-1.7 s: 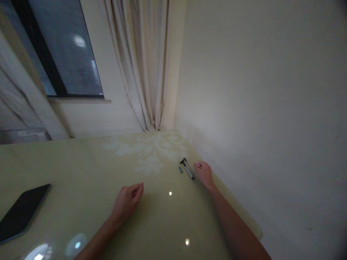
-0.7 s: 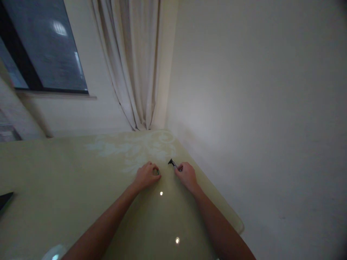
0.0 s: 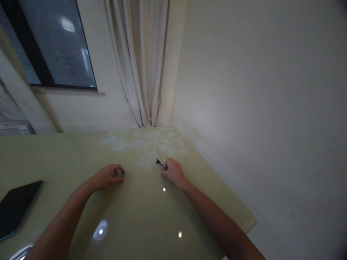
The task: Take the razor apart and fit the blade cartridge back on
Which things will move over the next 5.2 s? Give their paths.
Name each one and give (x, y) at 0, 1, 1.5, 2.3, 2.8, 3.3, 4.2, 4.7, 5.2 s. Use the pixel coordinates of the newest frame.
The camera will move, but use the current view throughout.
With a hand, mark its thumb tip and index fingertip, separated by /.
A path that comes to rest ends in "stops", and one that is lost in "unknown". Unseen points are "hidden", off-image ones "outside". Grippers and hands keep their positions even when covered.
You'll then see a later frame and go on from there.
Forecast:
black and silver razor handle: (163, 166) (131, 177) (131, 177) (132, 165) (159, 145) (158, 154) (162, 153) (172, 146) (174, 145)
razor blade cartridge: (123, 175) (122, 173) (122, 176) (126, 173) (130, 171) stops
razor blade cartridge: (157, 161) (127, 164) (127, 165) (131, 154) (153, 139) (150, 148) (151, 146) (173, 162) (174, 162)
white toothbrush with dark bristles: hidden (135, 184) (135, 184) (143, 171) (154, 167) stops
left hand: (122, 178)/(123, 173) (121, 177)/(121, 173) (125, 171)/(122, 174) (135, 167)/(130, 174) (152, 152)/(148, 144) (152, 152)/(151, 146) (152, 152)/(152, 144) (173, 168)/(172, 162) (174, 166)/(171, 160)
right hand: (165, 169)/(165, 168) (130, 176)/(132, 176) (134, 175)/(133, 177) (140, 157)/(140, 162) (156, 143)/(155, 150) (155, 147)/(155, 160) (158, 146)/(159, 156) (169, 136)/(166, 146) (171, 135)/(168, 145)

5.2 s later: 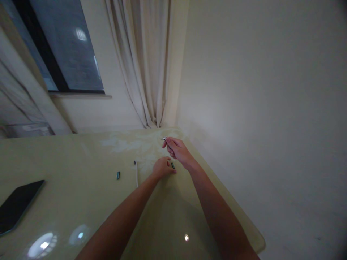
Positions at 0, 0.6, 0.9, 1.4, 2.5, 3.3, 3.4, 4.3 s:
black and silver razor handle: (170, 147) (162, 151) (161, 152) (156, 152) (156, 152) (159, 156) (159, 157) (151, 156)
razor blade cartridge: (118, 175) (118, 175) (117, 172) (135, 155) (137, 153) (136, 153) (136, 154) (129, 151)
left hand: (175, 169)/(172, 162) (118, 178)/(119, 170) (120, 177)/(120, 173) (147, 164)/(148, 154) (148, 163)/(150, 152) (149, 156)/(146, 167) (149, 156)/(147, 167) (145, 159)/(149, 148)
right hand: (166, 137)/(164, 147) (158, 145)/(157, 155) (157, 147)/(156, 156) (148, 155)/(149, 162) (148, 158)/(149, 159) (149, 162)/(152, 161) (149, 162)/(151, 161) (152, 154)/(151, 169)

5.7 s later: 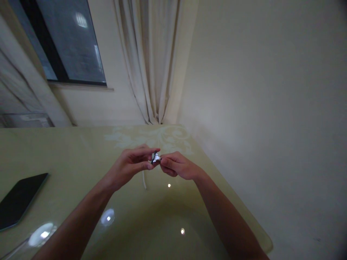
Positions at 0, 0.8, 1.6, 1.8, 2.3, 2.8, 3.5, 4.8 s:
black and silver razor handle: (159, 158) (160, 158) (161, 153) (163, 150) (189, 159) (187, 165) (191, 170) hidden
razor blade cartridge: (153, 157) (152, 157) (155, 153) (156, 151) (179, 151) (181, 154) hidden hidden
razor blade cartridge: hidden hidden hidden hidden (178, 164) (178, 164) (178, 164) (158, 152)
white toothbrush with dark bristles: (143, 176) (143, 176) (143, 176) (143, 176) (142, 174) (154, 169) (170, 162) (170, 150)
left hand: (156, 165)/(160, 150) (154, 167)/(158, 150) (156, 161)/(156, 148) (156, 156)/(155, 147) (137, 175)/(145, 174) (151, 170)/(156, 172) (168, 169)/(175, 170) (158, 155)/(154, 149)
right hand: (161, 159)/(166, 171) (156, 166)/(155, 169) (161, 154)/(163, 166) (161, 150)/(161, 154) (182, 154)/(184, 158) (183, 159)/(185, 160) (164, 150)/(168, 160) (160, 150)/(162, 158)

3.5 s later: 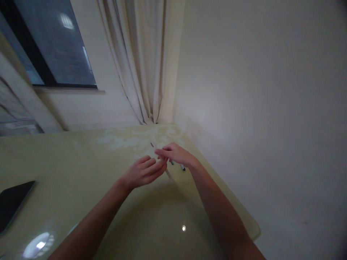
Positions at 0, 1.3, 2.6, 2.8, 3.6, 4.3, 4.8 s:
razor blade cartridge: (172, 162) (148, 150) (152, 148) (152, 153) (150, 152) (146, 149) (145, 149)
white toothbrush with dark bristles: (162, 160) (160, 148) (167, 149) (166, 150) (163, 152) (159, 146) (156, 147)
left hand: (160, 167)/(167, 168) (149, 154)/(144, 148) (152, 153)/(150, 149) (155, 157)/(153, 146) (155, 157)/(152, 147) (150, 153)/(145, 147) (149, 153)/(144, 147)
right hand: (156, 149)/(161, 159) (150, 149)/(153, 157) (156, 143)/(156, 149) (154, 145)/(156, 154) (148, 154)/(153, 159) (157, 144)/(150, 148) (155, 147)/(149, 148)

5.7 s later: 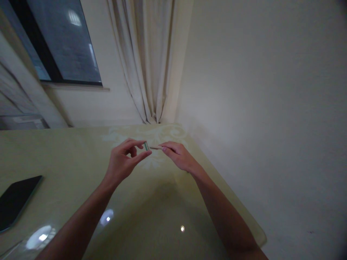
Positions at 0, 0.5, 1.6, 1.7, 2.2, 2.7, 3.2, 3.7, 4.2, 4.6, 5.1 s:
razor blade cartridge: (146, 146) (147, 147) (150, 151) (150, 150) (150, 150) (148, 148) (148, 149) (150, 151) stops

